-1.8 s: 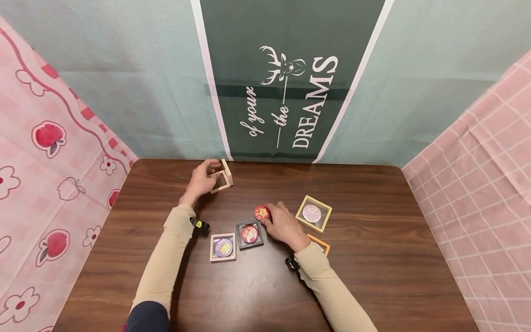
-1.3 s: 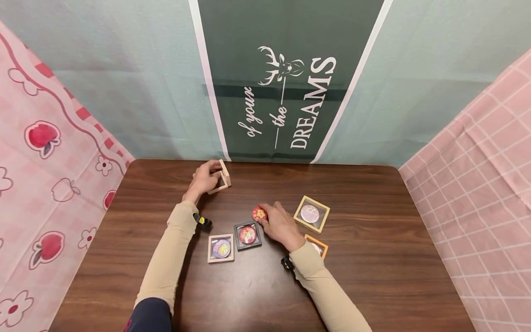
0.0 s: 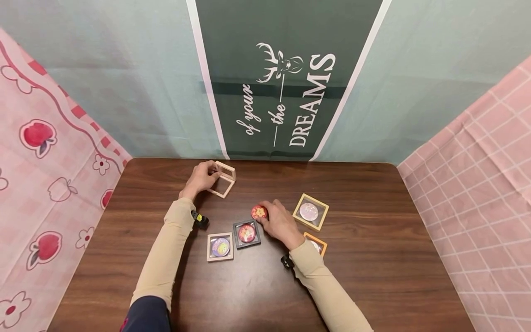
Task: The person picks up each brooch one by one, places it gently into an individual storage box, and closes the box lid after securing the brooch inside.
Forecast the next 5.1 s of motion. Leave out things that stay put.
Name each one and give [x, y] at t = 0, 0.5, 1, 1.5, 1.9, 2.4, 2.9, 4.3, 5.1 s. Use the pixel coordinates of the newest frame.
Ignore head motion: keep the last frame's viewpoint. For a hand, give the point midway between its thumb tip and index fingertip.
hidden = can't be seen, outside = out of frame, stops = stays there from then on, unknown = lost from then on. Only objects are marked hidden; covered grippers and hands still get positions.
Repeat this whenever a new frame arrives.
beige hinged display box: [222, 181] [222, 182] [227, 186] [235, 189] [244, 192] [253, 197] [262, 203] [273, 209] [273, 208]
round red brooch with yellow star: [259, 212] [261, 214] [262, 213] [262, 212] [269, 205] [273, 205] [275, 205] [274, 211] [273, 211]
left hand: [222, 173] [221, 176] [224, 180] [230, 184] [238, 187] [247, 192] [255, 198] [265, 204] [265, 204]
right hand: [262, 214] [265, 215] [271, 213] [272, 210] [279, 205] [284, 204] [286, 203] [285, 210] [285, 212]

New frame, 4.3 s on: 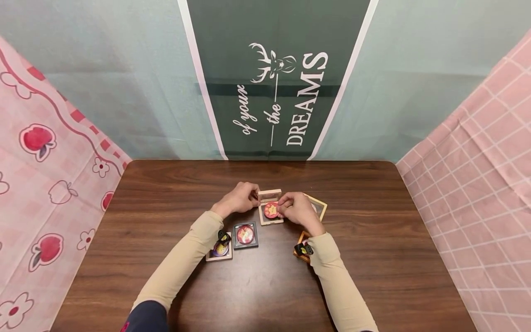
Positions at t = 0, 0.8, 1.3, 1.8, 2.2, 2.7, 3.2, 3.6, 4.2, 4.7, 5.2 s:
left hand: [263, 203] [263, 203] [263, 203] [263, 203] [265, 204] [273, 194] [274, 201] [274, 208] [273, 217] [275, 216] [275, 212]
right hand: [283, 209] [283, 211] [283, 210] [283, 210] [284, 212] [284, 220] [284, 224] [285, 224] [281, 219] [284, 213] [285, 215]

